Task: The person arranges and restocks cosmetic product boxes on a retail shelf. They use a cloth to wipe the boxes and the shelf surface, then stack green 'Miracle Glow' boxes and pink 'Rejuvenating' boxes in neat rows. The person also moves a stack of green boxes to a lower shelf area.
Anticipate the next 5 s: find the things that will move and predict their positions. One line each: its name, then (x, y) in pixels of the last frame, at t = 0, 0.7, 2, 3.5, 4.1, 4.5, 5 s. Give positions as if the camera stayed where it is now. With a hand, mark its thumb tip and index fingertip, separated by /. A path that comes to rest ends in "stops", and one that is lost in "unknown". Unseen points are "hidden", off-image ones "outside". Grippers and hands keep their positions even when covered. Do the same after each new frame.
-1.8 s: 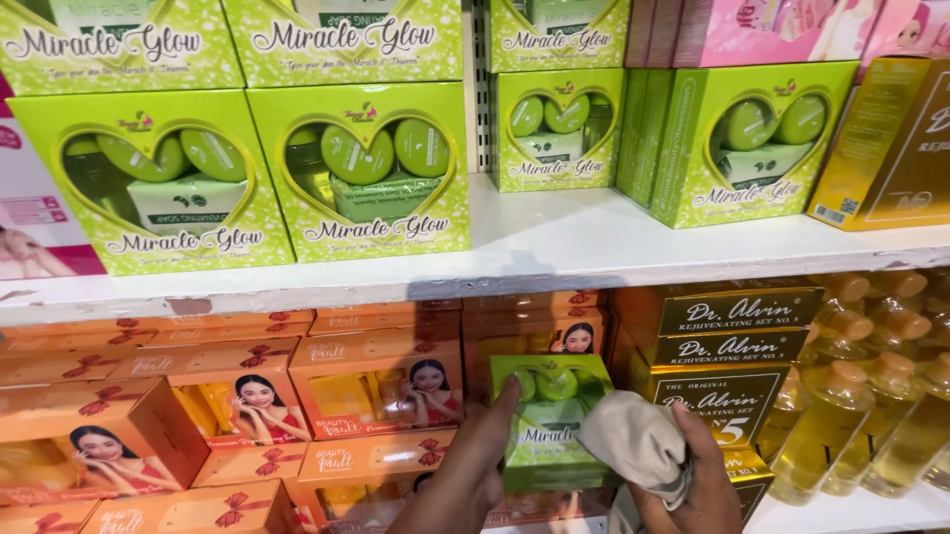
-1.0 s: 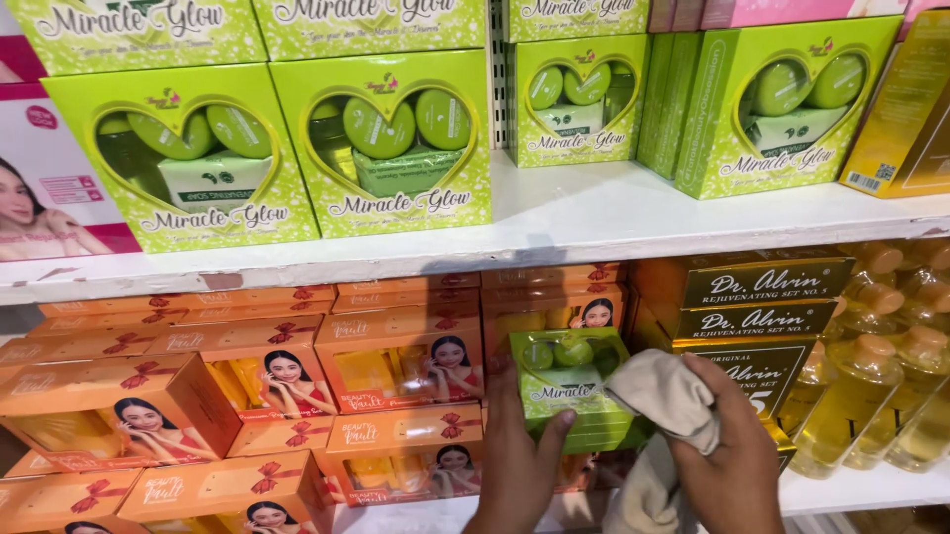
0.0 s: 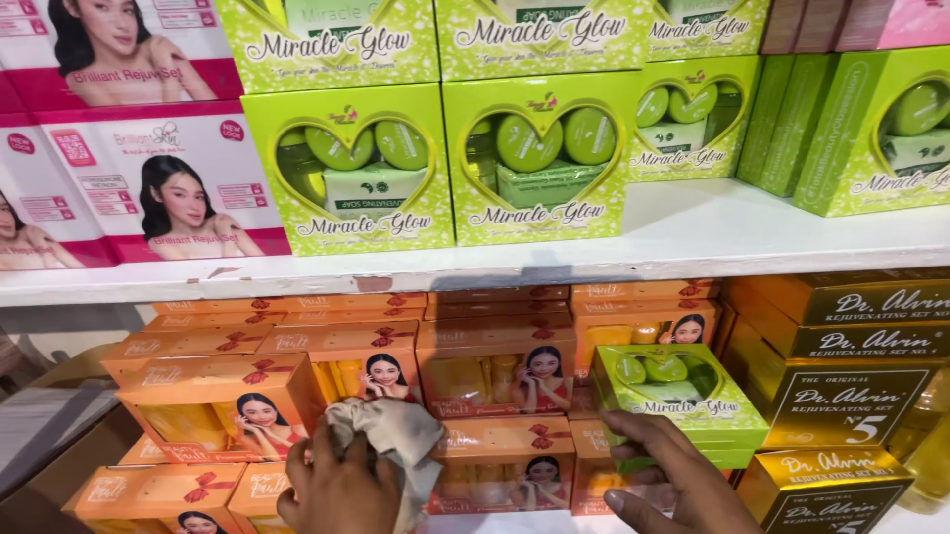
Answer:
green Miracle Glow boxes: (707, 25) (707, 25) (662, 16) (860, 53) (672, 410) (651, 377) (666, 378)
left hand: (382, 455)/(365, 418) (665, 388)/(659, 322) (657, 4)/(621, 14) (908, 139)/(727, 63) (636, 393)/(621, 365) (585, 335)/(577, 349) (661, 417)/(598, 365)
right hand: (606, 491)/(604, 411) (758, 263)/(850, 168) (764, 201)/(827, 89) (754, 200)/(840, 67) (855, 422)/(896, 360) (706, 452)/(738, 375) (704, 435)/(755, 377)

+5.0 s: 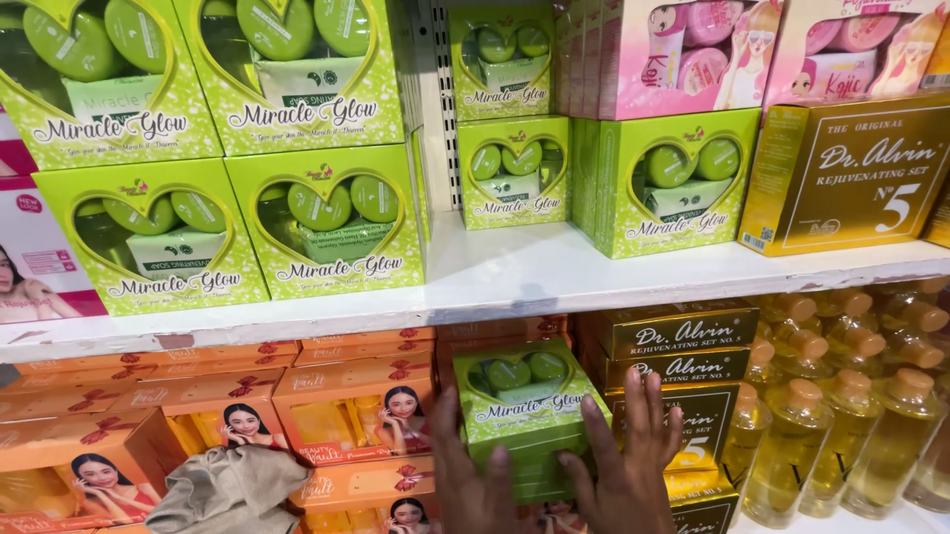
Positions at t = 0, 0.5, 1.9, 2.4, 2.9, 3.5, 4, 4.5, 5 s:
green Miracle Glow boxes: (522, 400) (526, 394) (539, 347) stops
green Miracle Glow boxes: (514, 172) (514, 172) (532, 174) (526, 187) (521, 230) (715, 404) (555, 440) (527, 357) (540, 351)
left hand: (496, 441)/(449, 391) (496, 411)/(461, 381) (531, 183)/(521, 111) (537, 183)/(501, 147) (536, 209)/(508, 184) (606, 494)/(723, 291) (431, 447)/(451, 400) (511, 381)/(435, 318) (524, 341)/(456, 305)
right hand: (558, 457)/(589, 394) (561, 444)/(588, 395) (625, 228)/(677, 135) (621, 233)/(669, 138) (622, 237)/(664, 149) (678, 474)/(781, 314) (638, 473)/(628, 409) (588, 427)/(646, 305) (582, 389)/(628, 303)

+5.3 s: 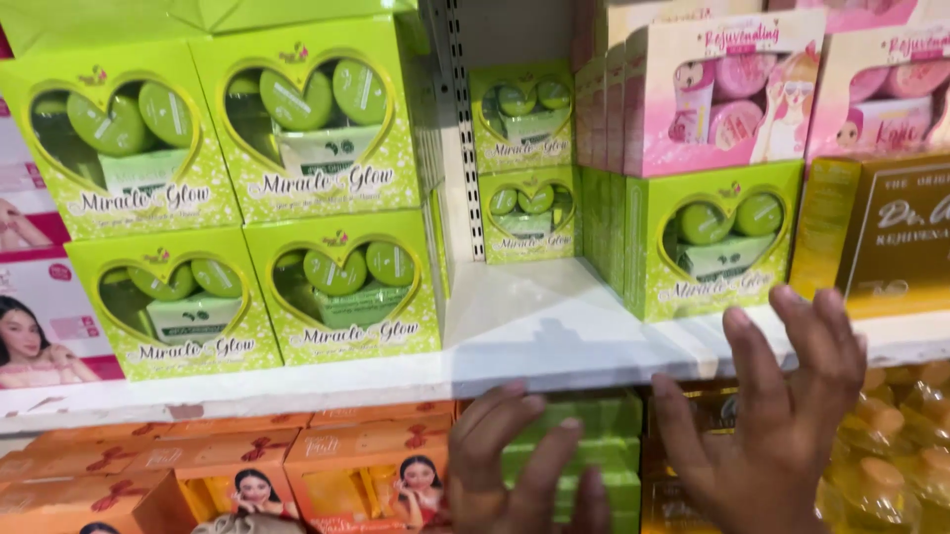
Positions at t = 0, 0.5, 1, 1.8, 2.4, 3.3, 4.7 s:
green Miracle Glow boxes: (522, 116) (522, 116) (527, 107) (539, 119) (540, 225) (557, 226) (717, 404)
left hand: (583, 454)/(568, 422) (609, 55)/(555, 18) (539, 141)/(463, 114) (537, 80)/(467, 78) (566, 186)/(509, 177) (545, 235)/(525, 167) outside/(704, 310)
right hand: (661, 370)/(739, 311) (644, 302)/(676, 201) (636, 300)/(663, 210) (637, 295)/(655, 213) (641, 295)/(661, 213) (649, 297)/(666, 217) (660, 523)/(672, 433)

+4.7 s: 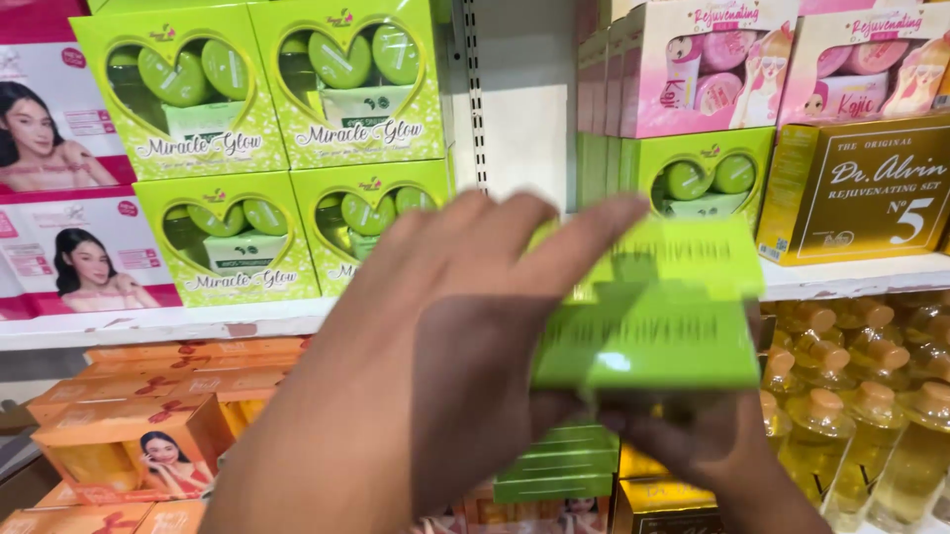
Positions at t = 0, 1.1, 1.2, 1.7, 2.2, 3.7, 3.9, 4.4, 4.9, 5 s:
green Miracle Glow boxes: (653, 309) (614, 419) (622, 421) (643, 426) (655, 429) (388, 437) (380, 429) stops
orange Beauty Vault box: hidden (390, 388) (390, 378) (395, 362) outside hidden hidden hidden hidden hidden
left hand: (575, 400)/(622, 205) (412, 403)/(385, 350) (412, 395)/(390, 353) (411, 394)/(371, 349) outside (365, 497)/(342, 450) (364, 474)/(336, 442) (394, 505)/(346, 436) (383, 492)/(341, 417) (383, 492)/(339, 417)
right hand: (613, 421)/(624, 344) outside/(686, 490) unknown

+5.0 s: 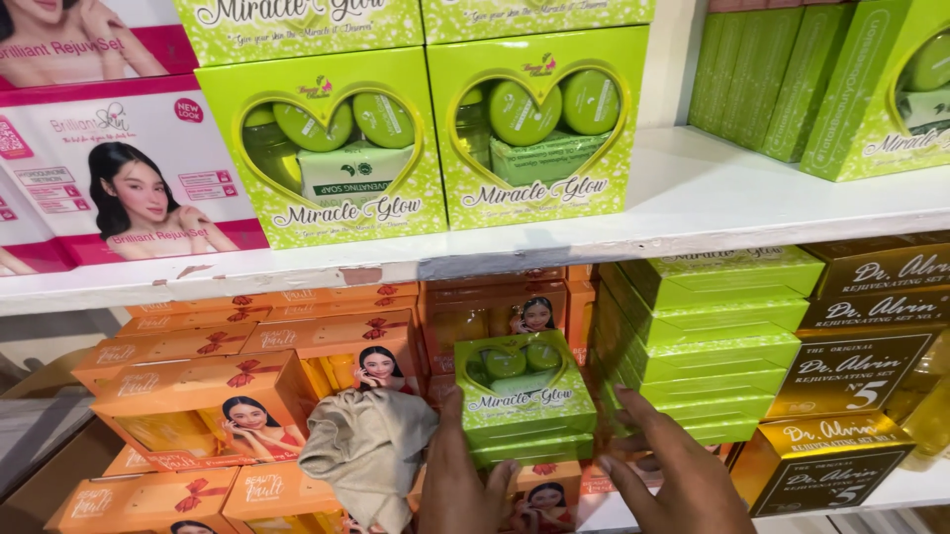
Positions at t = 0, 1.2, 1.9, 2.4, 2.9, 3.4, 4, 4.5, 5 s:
green Miracle Glow boxes: (522, 398) (565, 389) hidden hidden hidden hidden hidden hidden hidden
left hand: (510, 462)/(450, 385) (718, 304)/(711, 213) (904, 2)/outside outside outside outside outside outside outside
right hand: (600, 461)/(622, 379) (807, 251)/(881, 153) (879, 114)/outside (859, 133)/outside (867, 131)/outside (861, 136)/outside (859, 143)/outside (864, 137)/outside (846, 147)/(921, 33)

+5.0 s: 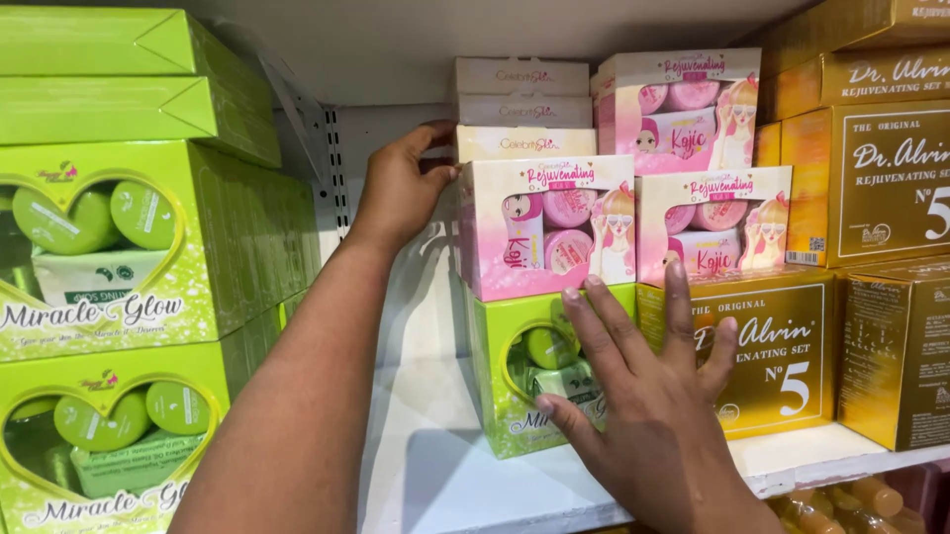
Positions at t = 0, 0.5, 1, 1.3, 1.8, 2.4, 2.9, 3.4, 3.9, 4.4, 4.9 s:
pink and cream Rejuvenating boxes: (524, 110) (524, 100) (520, 94) (514, 91) (501, 95) (504, 92) (500, 84) (486, 83) (445, 88) (386, 59) (358, 40)
left hand: (455, 169)/(455, 126) (455, 162)/(454, 116) (456, 158)/(448, 112) (446, 149)/(440, 114) (462, 181)/(389, 46) (463, 157)/(425, 44) (468, 174)/(401, 18) (455, 159)/(406, 2) (421, 163)/(417, 44) (425, 143)/(344, 10) (386, 163)/(246, 25)
right hand: (545, 399)/(570, 290) (563, 220)/(618, 109) (560, 222)/(618, 121) (562, 223)/(617, 122) (564, 217)/(622, 117) (569, 220)/(625, 118) (573, 214)/(626, 119) (581, 214)/(630, 117) (577, 212)/(628, 114) stops

